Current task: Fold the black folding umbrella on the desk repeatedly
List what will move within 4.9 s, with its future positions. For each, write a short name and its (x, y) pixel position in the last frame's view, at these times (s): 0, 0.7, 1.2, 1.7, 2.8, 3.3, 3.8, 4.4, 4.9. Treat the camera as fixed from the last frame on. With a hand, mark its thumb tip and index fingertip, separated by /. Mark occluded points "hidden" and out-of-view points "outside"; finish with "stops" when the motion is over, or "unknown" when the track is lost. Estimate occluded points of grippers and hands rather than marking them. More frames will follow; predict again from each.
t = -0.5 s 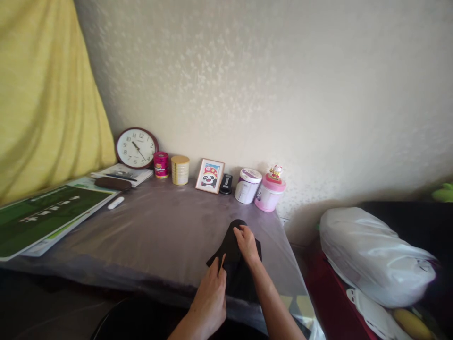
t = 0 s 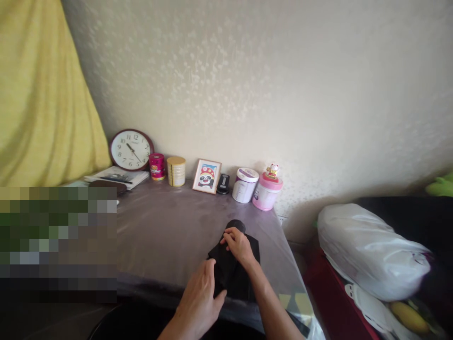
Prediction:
left hand: (218, 285)/(217, 261) (222, 284)/(229, 264) (220, 285)/(228, 263) (223, 287)/(227, 257) (214, 296)/(225, 256) (212, 297)/(223, 257) (214, 293)/(223, 251) (211, 290)/(217, 259) (211, 291)/(215, 258)
right hand: (226, 235)/(223, 234) (224, 246)/(217, 246) (232, 226)/(225, 227) (234, 237)/(228, 232) (245, 244)/(246, 237) (231, 239)/(234, 230) (228, 238)/(224, 236) (224, 251)/(217, 249) (231, 223)/(226, 222)

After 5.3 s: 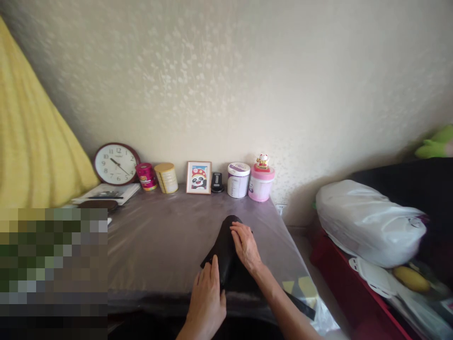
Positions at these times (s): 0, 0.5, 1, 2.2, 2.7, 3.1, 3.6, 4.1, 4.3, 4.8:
right hand: (234, 232)/(228, 228) (240, 235)/(237, 229) (231, 238)/(228, 230) (223, 231)/(217, 232) (254, 229)/(253, 225) (248, 237)/(248, 234) (242, 237)/(243, 231) (229, 233)/(231, 224) (224, 233)/(227, 224) (215, 239)/(215, 229)

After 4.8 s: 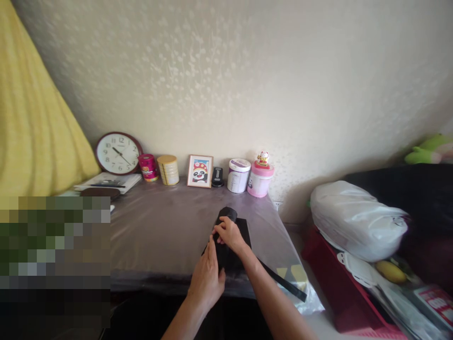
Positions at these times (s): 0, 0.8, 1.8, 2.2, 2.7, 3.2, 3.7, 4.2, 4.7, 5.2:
right hand: (216, 228)/(216, 220) (220, 229)/(214, 226) (245, 223)/(243, 220) (238, 226)/(240, 219) (228, 224)/(230, 215) (223, 224)/(223, 216) (219, 238)/(214, 228) (225, 235)/(220, 227) (221, 216)/(217, 210) (242, 219)/(239, 217)

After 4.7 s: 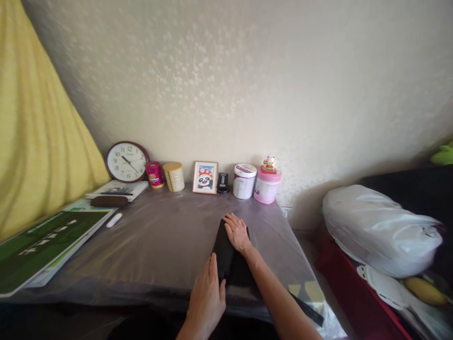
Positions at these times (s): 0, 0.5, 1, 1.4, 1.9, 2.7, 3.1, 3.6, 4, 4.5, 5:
left hand: (218, 279)/(214, 256) (218, 278)/(213, 256) (218, 277)/(212, 255) (218, 277)/(212, 255) (218, 277)/(213, 255) (218, 278)/(213, 255) (218, 278)/(212, 255) (218, 279)/(213, 256) (217, 284)/(217, 258) (223, 296)/(216, 263) (224, 299)/(215, 265)
right hand: (227, 225)/(222, 219) (249, 228)/(246, 226) (240, 232)/(235, 233) (241, 237)/(234, 231) (241, 237)/(234, 231) (240, 237)/(234, 231) (240, 233)/(236, 225) (237, 226)/(235, 221) (222, 224)/(232, 218) (218, 234)/(234, 222) (218, 239)/(232, 222)

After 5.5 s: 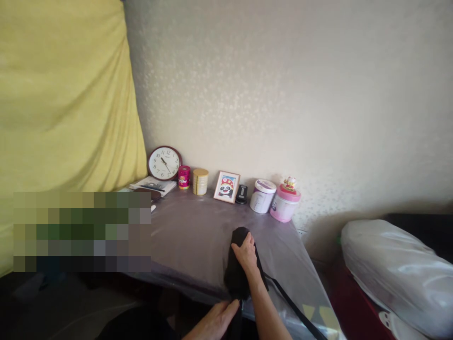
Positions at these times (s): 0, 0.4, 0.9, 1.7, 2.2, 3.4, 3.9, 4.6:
black folding umbrella: (240, 266) (240, 266) (240, 266) (259, 254) (259, 257) (258, 257) (257, 261) (257, 263)
left hand: (240, 298)/(242, 314) (248, 307)/(253, 317) (253, 322)/(254, 310) (267, 298)/(267, 291) (248, 297)/(243, 267) (254, 300)/(248, 262) (263, 302)/(255, 267) (259, 299)/(250, 263)
right hand: (236, 245)/(249, 233) (236, 244)/(249, 233) (242, 240)/(253, 235) (270, 230)/(268, 226) (268, 239)/(268, 237) (260, 243)/(257, 242) (263, 242)/(254, 247) unknown

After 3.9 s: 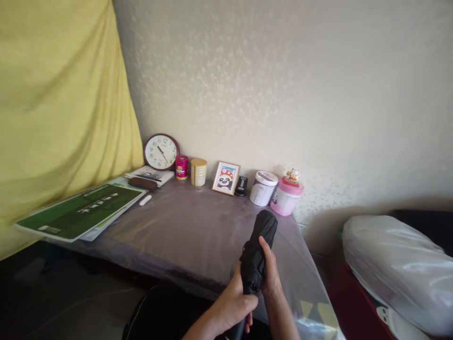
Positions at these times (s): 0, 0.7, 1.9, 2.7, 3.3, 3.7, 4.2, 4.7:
black folding umbrella: (255, 256) (254, 258) (254, 260) (248, 252) (246, 255) (245, 255) (243, 257) (241, 261)
left hand: (259, 300)/(252, 262) (255, 297)/(247, 258) (254, 290)/(240, 251) (239, 277)/(237, 244) (234, 279)/(243, 254) (234, 280)/(245, 259) (233, 284)/(237, 258) (226, 291)/(232, 256)

